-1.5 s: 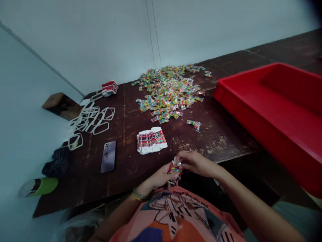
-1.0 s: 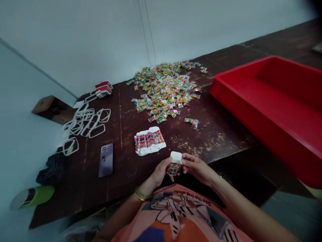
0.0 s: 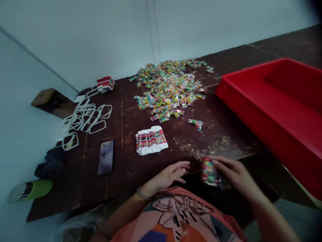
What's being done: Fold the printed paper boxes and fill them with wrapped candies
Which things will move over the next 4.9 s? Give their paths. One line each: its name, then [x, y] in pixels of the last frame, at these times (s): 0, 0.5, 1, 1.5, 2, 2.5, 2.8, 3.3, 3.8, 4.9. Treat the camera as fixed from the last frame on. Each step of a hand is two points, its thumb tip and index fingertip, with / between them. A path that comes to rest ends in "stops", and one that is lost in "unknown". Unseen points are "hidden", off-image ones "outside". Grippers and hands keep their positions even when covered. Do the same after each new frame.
colorful printed paper box: [160, 137] [158, 138] [166, 172] [170, 174] [178, 176] [178, 183] [173, 187] [172, 191] [172, 187] [176, 164]
wrapped candy: [199, 125] [199, 125] [199, 125] [199, 125] [199, 125] [199, 125] [199, 125] [199, 125] [199, 125] [191, 135]
left hand: [184, 171]/[189, 165] [161, 164]/[166, 162] [169, 168]/[171, 168] [180, 178]/[177, 178] [181, 173]/[175, 163] [176, 180]/[175, 176] [171, 177]/[170, 164] [169, 189]/[165, 163] [175, 183]/[172, 165] [178, 166]/[179, 160]
right hand: [213, 167]/[206, 163] [161, 143]/[156, 138] [170, 172]/[164, 166] [173, 172]/[172, 171] [182, 170]/[178, 162] [186, 176]/[179, 173] [173, 179]/[172, 181] [174, 190]/[163, 188] [177, 169]/[169, 166] [187, 145]/[186, 136]

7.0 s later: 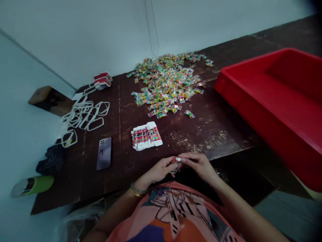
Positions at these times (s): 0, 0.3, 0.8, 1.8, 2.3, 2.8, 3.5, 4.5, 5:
colorful printed paper box: [154, 134] [154, 134] [154, 134] [170, 165] [178, 179] [178, 184] [170, 179] [177, 168] [172, 167]
wrapped candy: [190, 114] [190, 114] [190, 114] [190, 114] [190, 114] [190, 114] [188, 112] [186, 147] hidden
left hand: [178, 165]/[183, 162] [180, 163]/[185, 159] [156, 156]/[161, 154] [180, 180]/[178, 174] [178, 177]/[176, 172] [178, 173]/[182, 165] [173, 178]/[175, 171] [182, 174]/[182, 166] [172, 159]/[178, 162]
right hand: [181, 159]/[177, 157] [182, 161]/[177, 156] [182, 152]/[179, 144] [173, 170]/[171, 171] [180, 170]/[179, 171] [179, 170]/[178, 177] [186, 123]/[182, 117] [184, 150]/[186, 150] [178, 161]/[175, 158]

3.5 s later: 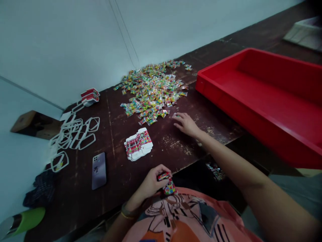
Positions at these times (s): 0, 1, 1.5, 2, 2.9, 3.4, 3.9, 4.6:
colorful printed paper box: [168, 184] [173, 171] [168, 171] [169, 168] hidden hidden hidden hidden
colorful printed paper box: [145, 138] [145, 138] [145, 138] [145, 138] [145, 139] [154, 163] [166, 177] [176, 185]
wrapped candy: [176, 116] [177, 149] hidden hidden hidden hidden hidden hidden
left hand: [170, 182]/[171, 174] [177, 177]/[178, 169] [166, 163]/[173, 166] [169, 166]/[174, 161] [154, 166]/[159, 164] [156, 167]/[158, 161] [172, 182]/[171, 177] [172, 178]/[171, 166]
right hand: [175, 125]/[171, 121] [175, 152]/[177, 152] [172, 165]/[170, 162] [171, 162]/[166, 161] [146, 146]/[140, 137] [158, 166]/[152, 162] [167, 177]/[168, 176] [178, 179]/[174, 176]

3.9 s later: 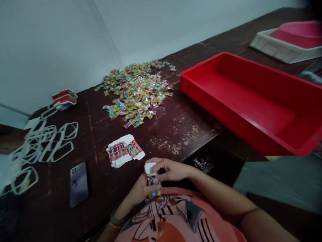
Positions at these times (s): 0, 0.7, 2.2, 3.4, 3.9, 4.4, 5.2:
colorful printed paper box: [153, 182] [163, 191] [139, 171] [154, 171] [150, 174] [150, 176] hidden
left hand: [160, 186]/[159, 181] [159, 182]/[159, 169] [145, 171]/[148, 165] [157, 170]/[162, 166] [155, 170]/[160, 162] [157, 169]/[163, 164] [126, 171]/[136, 169]
right hand: [154, 182]/[155, 181] [166, 183]/[162, 179] [167, 140]/[164, 138] [155, 169]/[154, 164] [155, 165]/[151, 165] [157, 168]/[152, 164] [139, 162]/[136, 163]

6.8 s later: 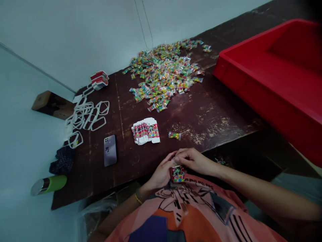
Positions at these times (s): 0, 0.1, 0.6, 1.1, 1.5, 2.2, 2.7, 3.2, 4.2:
colorful printed paper box: [177, 173] [177, 172] [178, 175] [158, 152] [180, 159] [178, 156] [180, 157] [183, 160] [225, 149]
wrapped candy: [175, 135] [175, 135] [175, 135] [186, 144] [184, 146] hidden hidden hidden hidden
left hand: [177, 164]/[178, 152] [175, 165]/[179, 154] [177, 171]/[178, 157] [159, 155]/[158, 149] [183, 163]/[183, 156] [177, 151]/[184, 153] [177, 152]/[184, 149] [181, 153]/[186, 153] [170, 153]/[177, 148]
right hand: [176, 160]/[173, 167] [175, 162]/[172, 164] [179, 164]/[170, 168] [188, 148]/[184, 146] [187, 146]/[185, 147] [185, 151]/[182, 149] [181, 151]/[176, 151] [187, 152]/[182, 148] [226, 144]/[222, 138]

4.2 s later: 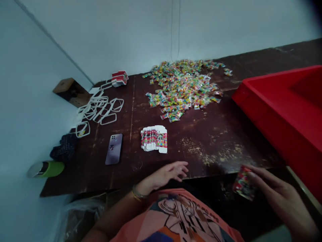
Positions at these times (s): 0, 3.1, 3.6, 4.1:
colorful printed paper box: [162, 140] hidden [170, 179] hidden

